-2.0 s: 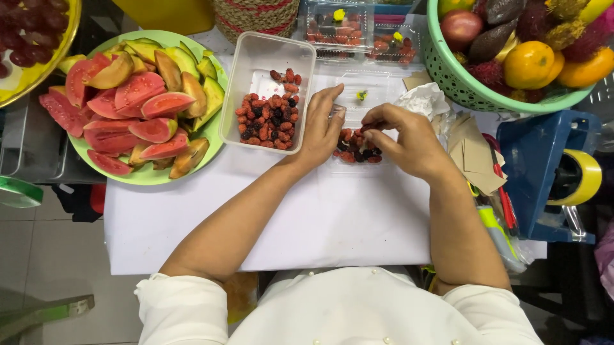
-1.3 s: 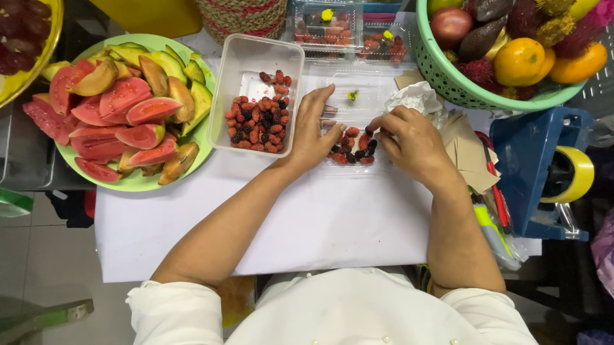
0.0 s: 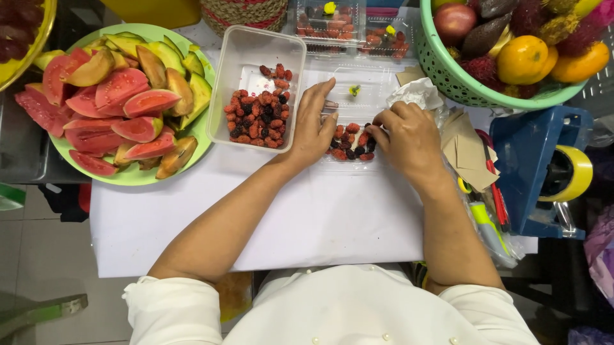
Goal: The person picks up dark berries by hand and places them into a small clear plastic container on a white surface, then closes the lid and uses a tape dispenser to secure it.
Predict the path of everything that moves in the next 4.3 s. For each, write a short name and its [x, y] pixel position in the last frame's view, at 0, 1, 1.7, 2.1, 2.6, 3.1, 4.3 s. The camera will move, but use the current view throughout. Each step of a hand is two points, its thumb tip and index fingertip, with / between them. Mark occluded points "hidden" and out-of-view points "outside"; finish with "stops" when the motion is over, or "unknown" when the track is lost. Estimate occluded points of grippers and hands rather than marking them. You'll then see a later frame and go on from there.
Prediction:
small clear plastic clamshell container: [352, 128] [352, 128] [346, 140] [345, 147] [347, 109] [351, 127] [353, 126]
dark berry: hidden hidden hidden hidden hidden [355, 120] [375, 129]
left hand: [333, 115]/[334, 80] [322, 114]/[333, 79] [333, 113]/[337, 86] [326, 112]/[329, 109] [327, 115]/[332, 108] [330, 113]/[334, 82] [333, 115]/[332, 79]
right hand: [373, 128]/[379, 126] [376, 131]/[376, 128] [336, 98]/[328, 94] [281, 68]/[280, 73] [263, 57]/[262, 72] [362, 118]/[358, 111] [410, 115]/[405, 101]

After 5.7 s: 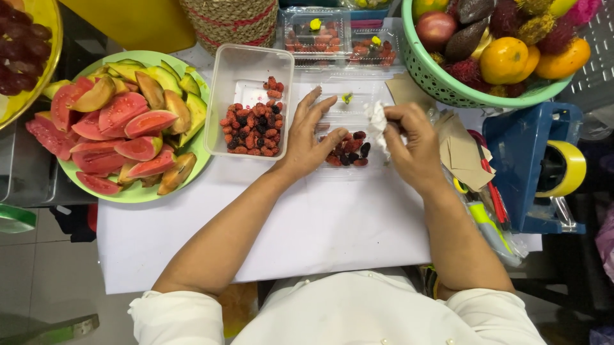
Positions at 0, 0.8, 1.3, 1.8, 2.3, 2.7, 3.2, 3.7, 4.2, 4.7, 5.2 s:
crumpled white tissue: [378, 125] [393, 116] [409, 107] [409, 107] [409, 107] [409, 107] [409, 107] [409, 107] [393, 115] [412, 109] [405, 121]
left hand: [345, 130]/[334, 98] [324, 121]/[306, 81] [326, 121]/[313, 84] [325, 119]/[318, 85] [317, 125]/[329, 97] [338, 137]/[345, 124] [353, 156]/[349, 123] [348, 154]/[351, 122] stops
right hand: [387, 124]/[380, 114] [408, 107]/[402, 97] [382, 144]/[404, 92] [375, 182]/[398, 98] [380, 163]/[404, 98] [387, 155]/[404, 98] [382, 161]/[392, 102] [380, 156]/[381, 122] [400, 130]/[394, 109] [423, 119]/[424, 108] [394, 128]/[396, 108]

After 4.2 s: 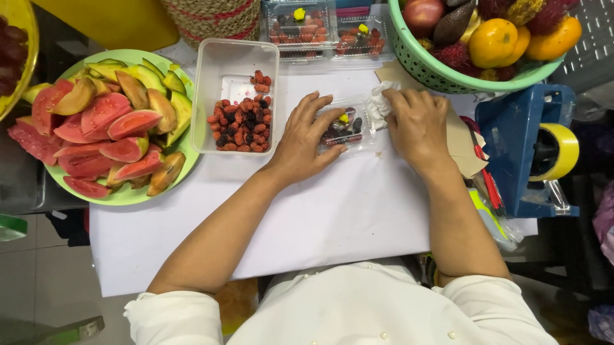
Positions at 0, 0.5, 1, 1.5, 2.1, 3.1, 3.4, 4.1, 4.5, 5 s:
crumpled white tissue: [382, 103] [401, 96] [395, 109] [408, 105] [392, 108] [400, 116] stops
right hand: [392, 119]/[385, 97] [414, 107]/[414, 95] [384, 117]/[385, 96] [345, 145]/[346, 105] [384, 117]/[380, 92] [581, 198]/[580, 197] [570, 212]/[571, 205] [563, 196]/[564, 200] [564, 201]/[566, 202] [576, 203]/[581, 201]

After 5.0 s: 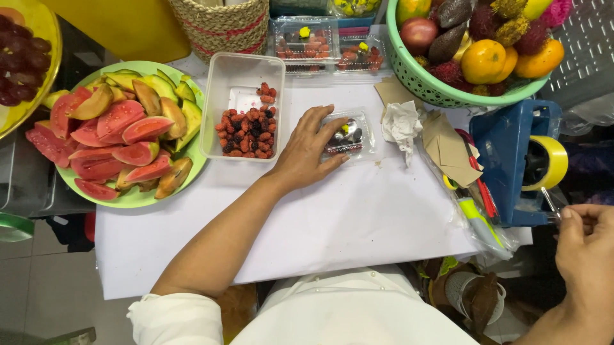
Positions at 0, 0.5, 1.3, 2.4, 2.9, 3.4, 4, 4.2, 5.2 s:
right hand: [569, 210]/[574, 209] [571, 224]/[571, 227] [559, 225]/[564, 229] [554, 224]/[565, 231] [551, 224]/[564, 230] [553, 222]/[565, 232] [553, 226]/[565, 230] [553, 226]/[565, 231] [553, 227]/[559, 230]

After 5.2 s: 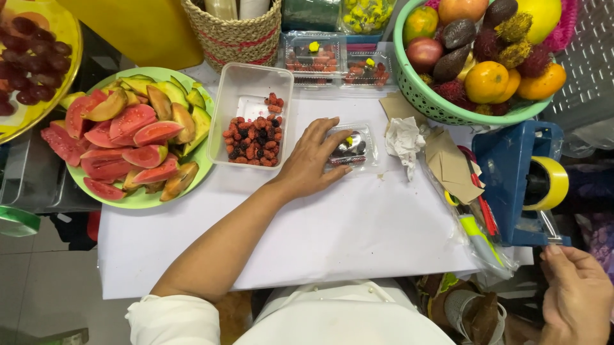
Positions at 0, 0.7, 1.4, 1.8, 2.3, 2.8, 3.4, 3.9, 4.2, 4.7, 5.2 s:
strip of clear tape: [553, 236] [552, 235] [554, 237] [552, 236] [552, 237] [549, 238] [575, 225] [371, 122] [378, 123] [371, 129] [368, 130]
left hand: [348, 169]/[351, 133] [348, 169]/[351, 133] [348, 169]/[351, 133] [348, 169]/[350, 133] [348, 169]/[350, 133] [348, 169]/[350, 134] [347, 167]/[348, 129] [345, 163]/[343, 125] stops
right hand: [553, 247]/[559, 251] [550, 247]/[558, 251] [549, 245]/[563, 250] [547, 245]/[562, 251] [549, 244]/[563, 251] [546, 247]/[559, 251] [571, 240]/[578, 241] [374, 122]/[376, 121] [381, 121]/[382, 118] [374, 128]/[376, 126] [371, 129]/[372, 128]

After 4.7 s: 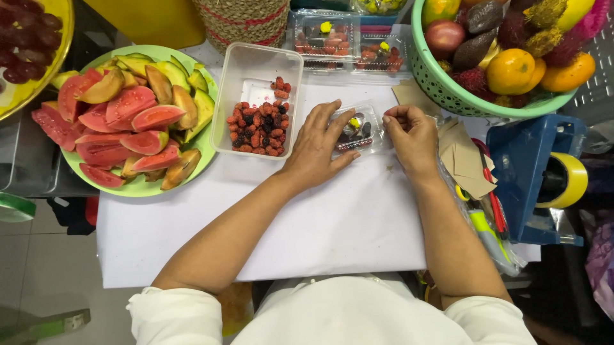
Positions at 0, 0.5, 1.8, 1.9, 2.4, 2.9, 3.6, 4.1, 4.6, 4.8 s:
left hand: [356, 154]/[353, 112] [355, 153]/[353, 112] [354, 151]/[351, 107] [354, 151]/[350, 106] [361, 147]/[343, 95] [349, 139]/[344, 103] [338, 130]/[339, 97] [340, 133]/[342, 92] [342, 134]/[345, 94] [347, 136]/[342, 89]
right hand: [386, 118]/[388, 115] [383, 119]/[384, 117] [380, 119]/[379, 118] [380, 117]/[379, 117] [386, 115]/[386, 114] [388, 111]/[387, 111] [389, 108]/[382, 107] [389, 108]/[381, 104] [388, 111]/[382, 99] [376, 115]/[386, 92]

